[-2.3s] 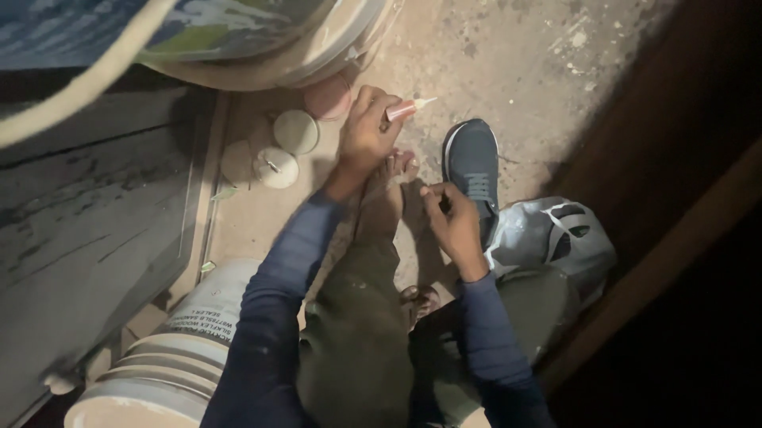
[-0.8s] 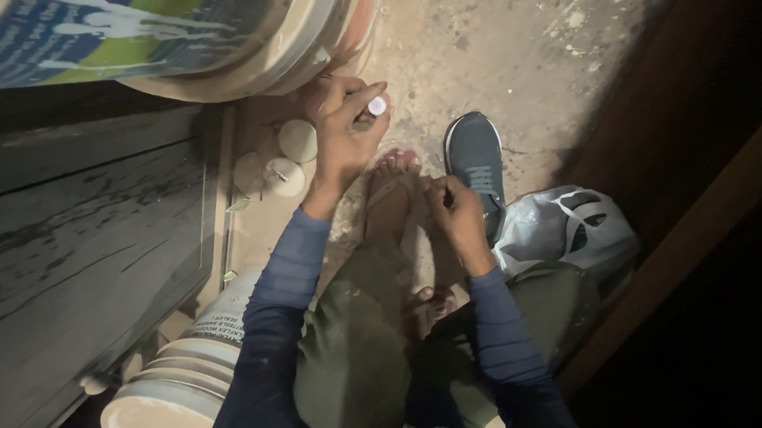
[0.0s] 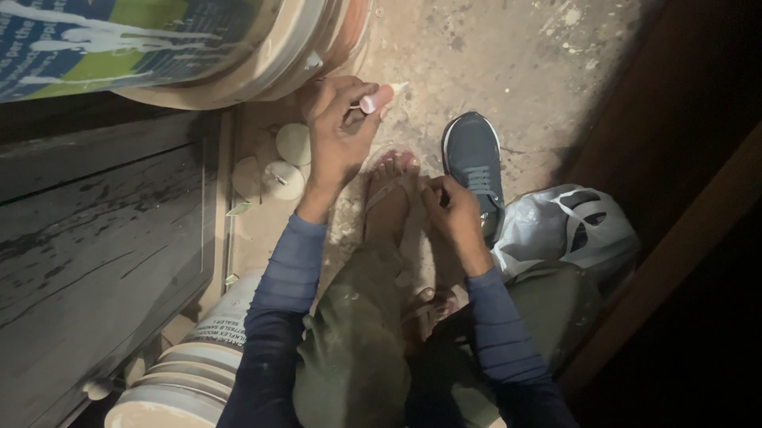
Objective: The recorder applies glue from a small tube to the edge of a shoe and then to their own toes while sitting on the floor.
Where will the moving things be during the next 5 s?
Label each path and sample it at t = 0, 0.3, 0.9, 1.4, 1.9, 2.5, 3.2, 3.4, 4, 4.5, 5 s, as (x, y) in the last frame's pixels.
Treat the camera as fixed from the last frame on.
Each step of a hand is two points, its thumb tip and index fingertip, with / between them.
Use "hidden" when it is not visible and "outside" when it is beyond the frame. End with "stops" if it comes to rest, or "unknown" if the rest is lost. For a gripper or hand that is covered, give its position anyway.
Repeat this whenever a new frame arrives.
small glue tube with white nozzle: (379, 99) (383, 95) (376, 76) (395, 110) (401, 108) (401, 107) (397, 111) (394, 105) (392, 114) (397, 101) (419, 137)
left hand: (382, 109)/(373, 86) (381, 108)/(375, 85) (374, 106)/(364, 90) (394, 116)/(392, 104) (399, 128)/(399, 109) (396, 116)/(401, 100) (395, 123)/(398, 107) (394, 116)/(389, 103) (393, 120)/(390, 109) (397, 123)/(398, 104) (414, 153)/(413, 139)

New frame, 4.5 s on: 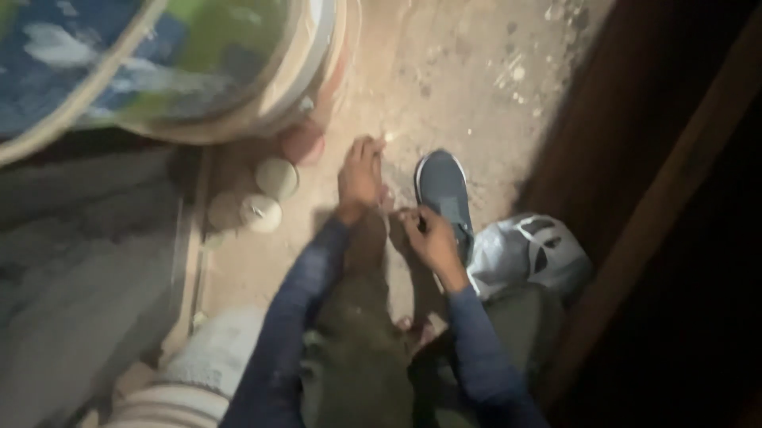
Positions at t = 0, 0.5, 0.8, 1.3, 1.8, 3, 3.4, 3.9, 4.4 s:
small glue tube with white nozzle: (381, 143) (404, 175) (399, 168) (384, 171) (386, 155) (381, 157) (387, 139) (379, 144) (381, 145)
left hand: (381, 162)/(382, 146) (400, 189)/(398, 177) (395, 177)/(395, 163) (384, 182)/(382, 163) (386, 193)/(381, 152) (385, 180)/(377, 148) (388, 159)/(385, 143) (377, 160)/(378, 143) (376, 155)/(379, 136)
right hand: (407, 222)/(412, 221) (405, 230)/(408, 231) (394, 251)/(402, 252) (379, 265)/(381, 257) (385, 272)/(387, 257) (388, 265)/(387, 254) (389, 267)/(395, 259) (392, 270)/(394, 260) (398, 265)/(400, 252)

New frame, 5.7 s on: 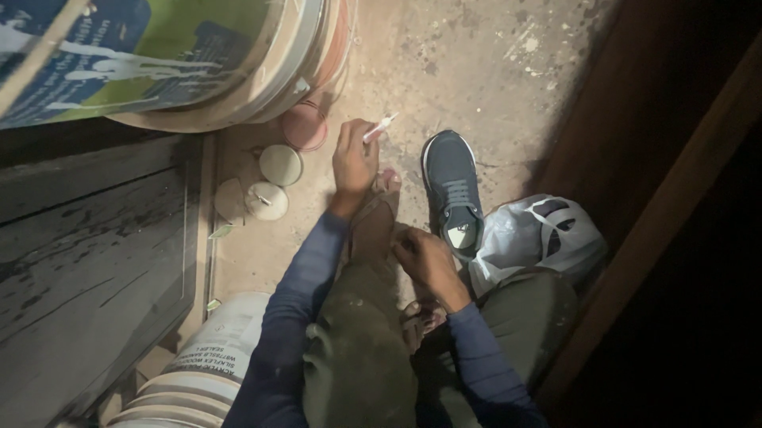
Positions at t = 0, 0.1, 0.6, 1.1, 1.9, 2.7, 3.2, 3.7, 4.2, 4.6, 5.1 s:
small glue tube with white nozzle: (377, 128) (377, 129) (377, 125) (376, 130) (383, 127) (385, 129) (382, 129) (389, 123) (388, 114) (367, 123) (346, 119)
left hand: (373, 137)/(373, 125) (371, 137)/(372, 126) (376, 135)/(375, 120) (381, 134)/(376, 121) (385, 150)/(378, 120) (390, 145)/(378, 113) (380, 139)/(376, 125) (380, 134)/(378, 121) (383, 126)/(386, 112) (372, 126)/(363, 111) (341, 112)/(335, 111)

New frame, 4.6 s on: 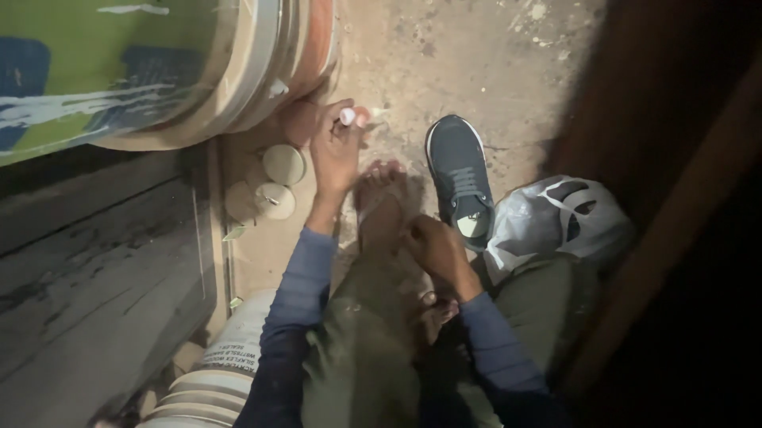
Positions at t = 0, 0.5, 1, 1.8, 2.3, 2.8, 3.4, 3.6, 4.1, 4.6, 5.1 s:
small glue tube with white nozzle: (358, 115) (331, 115) (327, 118) (329, 122) (334, 129) (362, 113) (341, 128) (335, 125) (333, 124) (330, 132) (362, 149)
left hand: (364, 118)/(353, 103) (324, 108)/(319, 108) (317, 113)/(314, 119) (327, 115)/(316, 122) (334, 137)/(315, 133) (360, 126)/(357, 116) (338, 127)/(331, 113) (329, 119)/(321, 134) (331, 112)/(327, 97) (324, 117)/(326, 133) (340, 142)/(365, 153)
right hand: (406, 235)/(410, 224) (405, 234)/(414, 227) (406, 236)/(413, 224) (406, 238)/(415, 228) (393, 244)/(400, 236) (414, 240)/(418, 235) (405, 241)/(406, 233) (398, 236)/(407, 228) (407, 230)/(408, 224) (395, 232)/(396, 231) (375, 193)/(377, 163)

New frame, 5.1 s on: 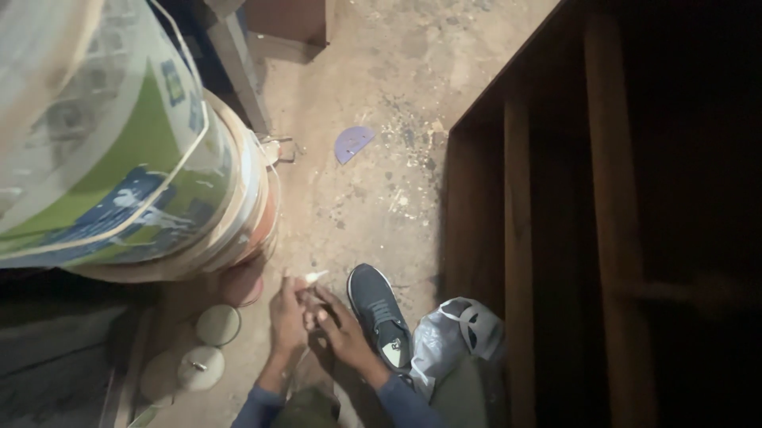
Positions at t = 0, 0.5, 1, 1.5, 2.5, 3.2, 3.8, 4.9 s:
small glue tube with white nozzle: (305, 282) (325, 286) (298, 312) (297, 311) (290, 310) (291, 308) (290, 308) (298, 310)
left hand: (287, 278)/(306, 287) (302, 290)/(327, 309) (308, 309)/(315, 309) (301, 319)/(305, 318) (300, 316)/(303, 312) (298, 313)/(300, 317) (295, 311)/(303, 300) (305, 314)/(304, 321)
right hand: (318, 313)/(317, 292) (314, 297)/(310, 299) (301, 325)/(294, 320) (295, 328)/(301, 309) (289, 330)/(290, 323) (294, 321)/(293, 316) stops

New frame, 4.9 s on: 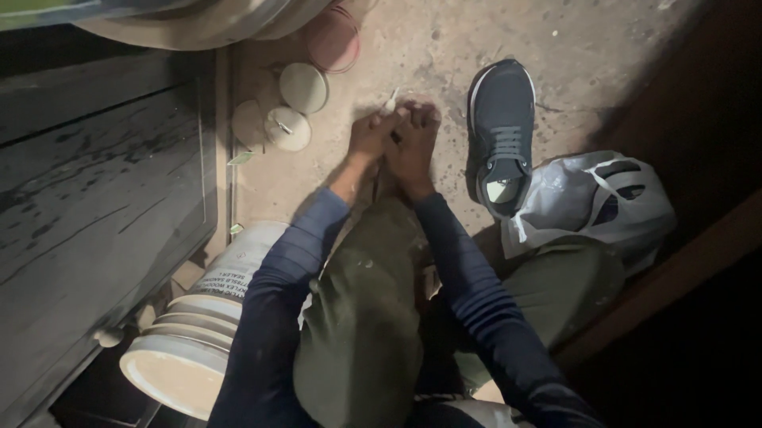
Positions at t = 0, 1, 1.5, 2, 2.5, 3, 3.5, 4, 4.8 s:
left hand: (396, 115)/(393, 123) (402, 127)/(393, 133) (401, 117)/(404, 118) (393, 118)/(385, 121) (392, 120)/(397, 119) (398, 115)/(390, 127) (398, 116)/(388, 120) (383, 107)/(384, 97) (388, 111)/(400, 117)
right hand: (377, 130)/(384, 114) (382, 137)/(384, 123) (380, 120)/(384, 116) (378, 129)/(386, 121) (385, 125)/(386, 118) (381, 127)/(386, 117) (382, 133)/(384, 122) (402, 123)/(400, 113) (399, 110)/(406, 133)

